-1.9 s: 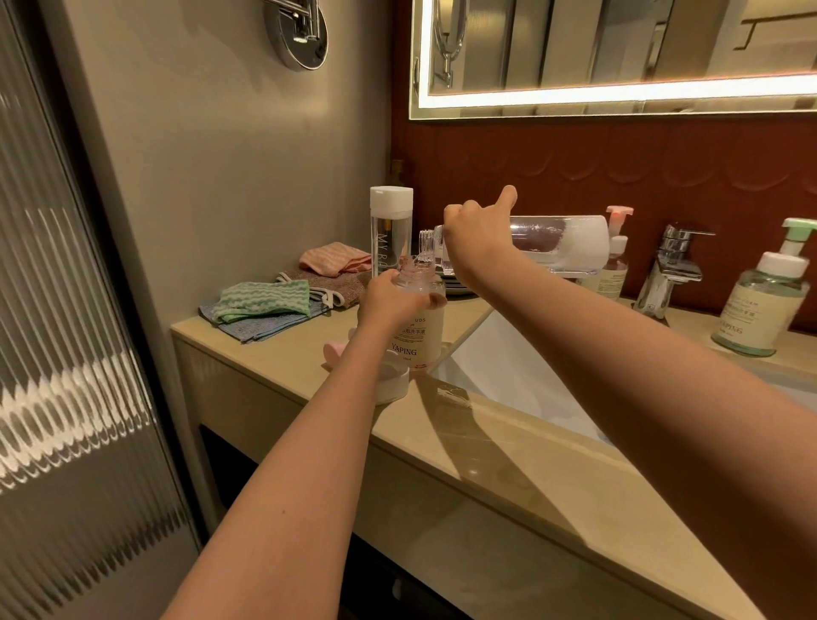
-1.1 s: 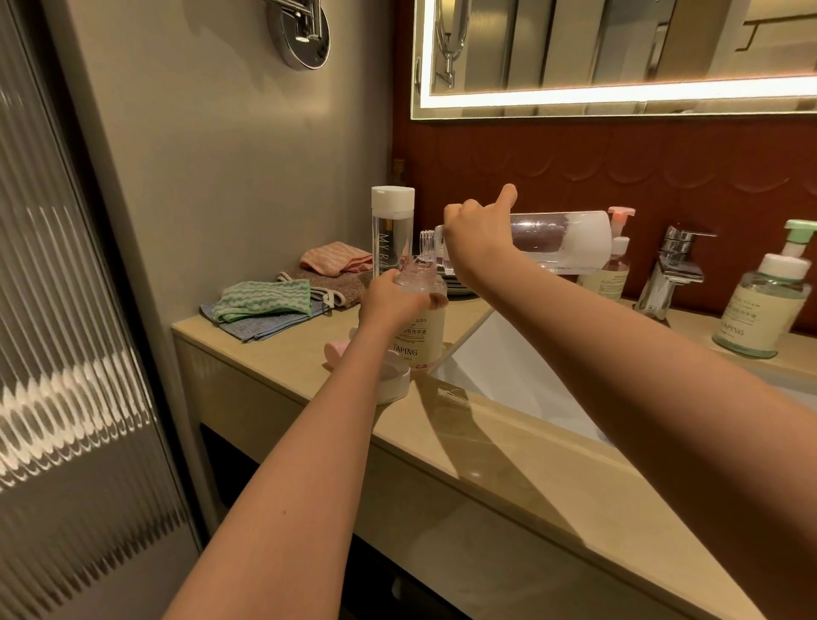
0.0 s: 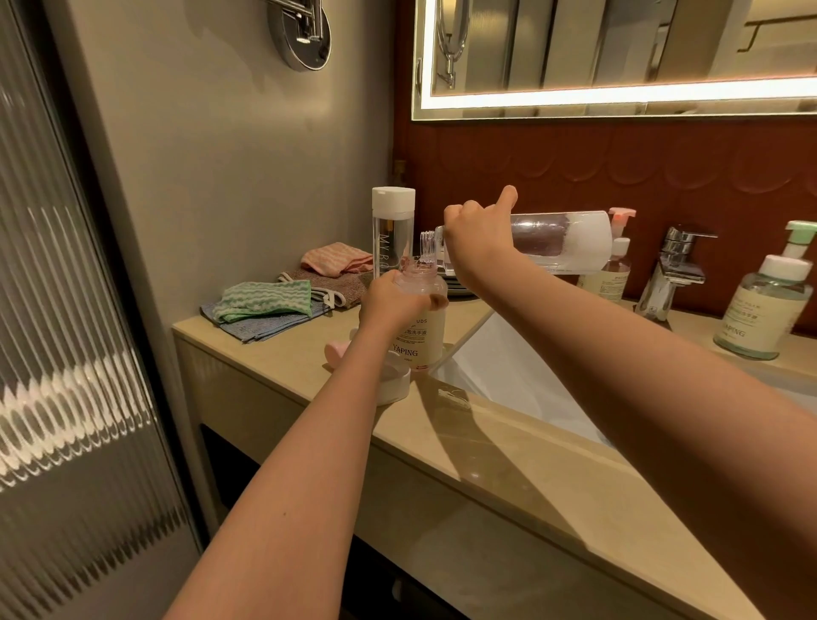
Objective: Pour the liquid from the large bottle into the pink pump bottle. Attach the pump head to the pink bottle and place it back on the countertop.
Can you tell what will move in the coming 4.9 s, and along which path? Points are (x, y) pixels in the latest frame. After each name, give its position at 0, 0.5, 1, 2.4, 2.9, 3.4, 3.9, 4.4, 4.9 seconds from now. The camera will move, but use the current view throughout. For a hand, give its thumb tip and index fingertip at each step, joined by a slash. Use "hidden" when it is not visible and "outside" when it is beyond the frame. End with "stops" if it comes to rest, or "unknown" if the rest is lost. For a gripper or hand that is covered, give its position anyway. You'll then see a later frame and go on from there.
large clear bottle: (529, 243) (528, 246) (468, 254) (456, 258) stops
pink and white pump head: (334, 353) (334, 353) (334, 353) (355, 320) (308, 238) (344, 212) (426, 214) (424, 241) (421, 241)
left hand: (444, 293)/(413, 276) (443, 292)/(414, 277) (451, 293)/(412, 274) (370, 338)/(348, 324) (300, 248)/(300, 214) (308, 206)/(346, 179) (393, 270)/(435, 258) (404, 248)/(416, 237) (428, 256)/(385, 221)
right hand: (462, 254)/(461, 218) (464, 253)/(462, 218) (476, 277)/(473, 240) (463, 243)/(484, 237) (387, 299)/(447, 271) (386, 307)/(433, 293) (396, 308)/(431, 288) stops

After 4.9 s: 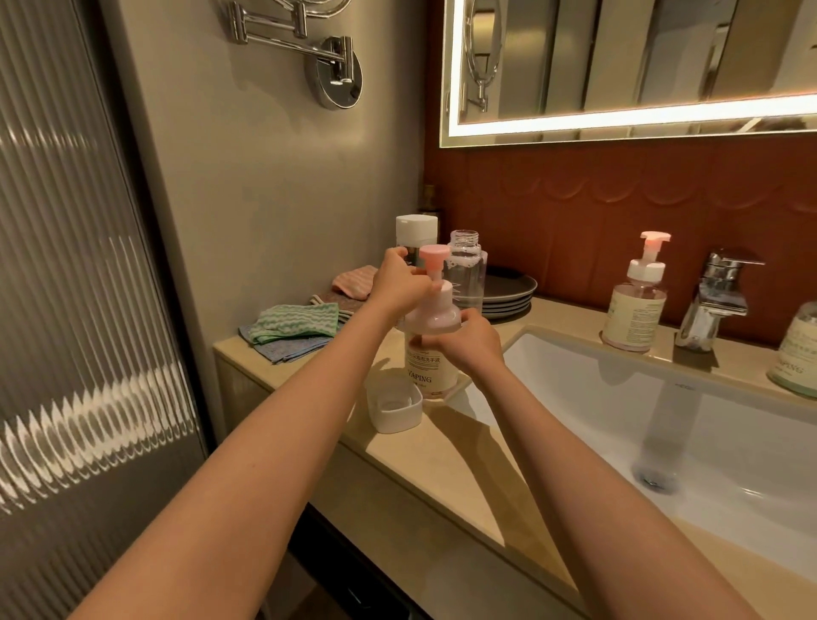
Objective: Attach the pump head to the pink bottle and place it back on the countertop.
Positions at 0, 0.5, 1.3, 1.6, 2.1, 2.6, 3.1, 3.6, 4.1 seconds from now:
left hand: (443, 286)/(403, 251) (456, 280)/(403, 247) (437, 287)/(400, 235) (454, 273)/(396, 247) (434, 293)/(418, 258) (455, 283)/(403, 249) (456, 268)/(403, 244) (430, 288)/(395, 251) (453, 290)/(413, 249)

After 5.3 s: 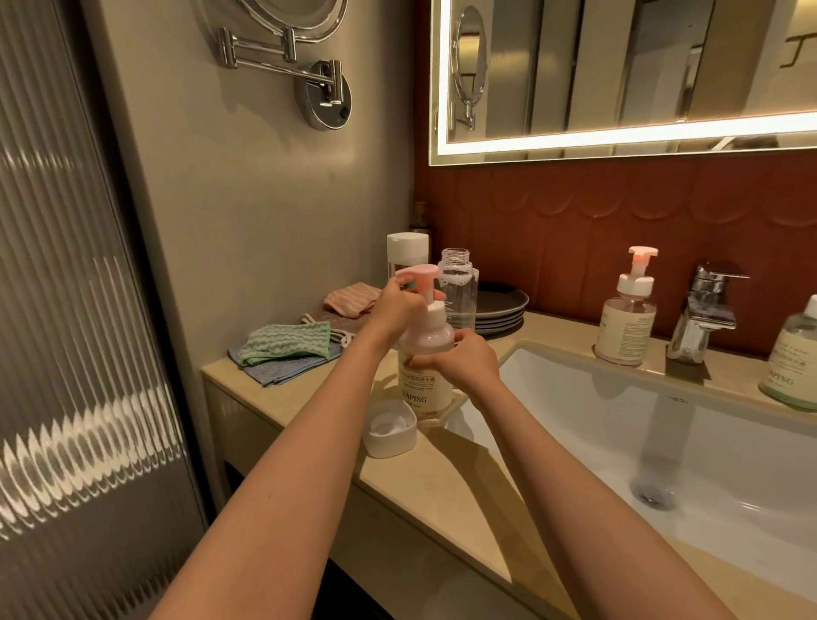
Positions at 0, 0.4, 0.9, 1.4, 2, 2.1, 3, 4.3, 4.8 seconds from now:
left hand: (429, 303)/(418, 279) (440, 307)/(428, 277) (438, 299)/(422, 275) (443, 297)/(412, 267) (432, 300)/(399, 267) (428, 302)/(412, 268) (418, 312)/(428, 281) (437, 309)/(419, 269) (445, 307)/(410, 256)

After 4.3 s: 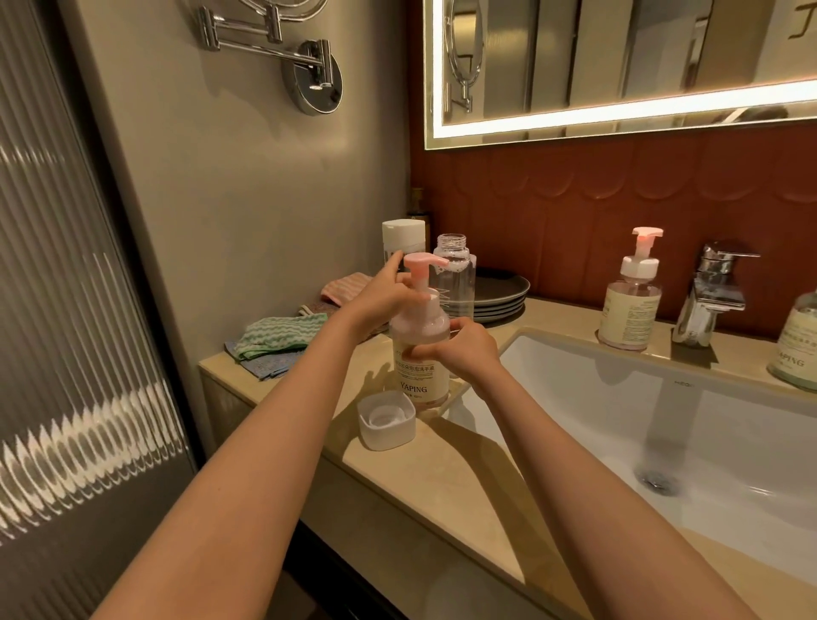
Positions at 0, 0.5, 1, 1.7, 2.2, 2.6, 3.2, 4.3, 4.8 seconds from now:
white bottle cap: (387, 421) (387, 421) (387, 421) (356, 338) (382, 245) (432, 235) (445, 240) stops
left hand: (434, 297)/(415, 257) (442, 295)/(405, 243) (427, 322)/(377, 256) (371, 350)/(344, 314) (397, 229)/(370, 226) (460, 221)/(429, 230) (461, 241)/(477, 233) (483, 232)/(448, 228) (436, 255)/(458, 239)
right hand: (405, 351)/(436, 327) (405, 351)/(435, 327) (402, 351)/(437, 325) (407, 368)/(430, 348) (437, 292)/(491, 274) (420, 287)/(454, 274) (425, 290)/(454, 277) (421, 289)/(454, 275) (420, 294)/(447, 277)

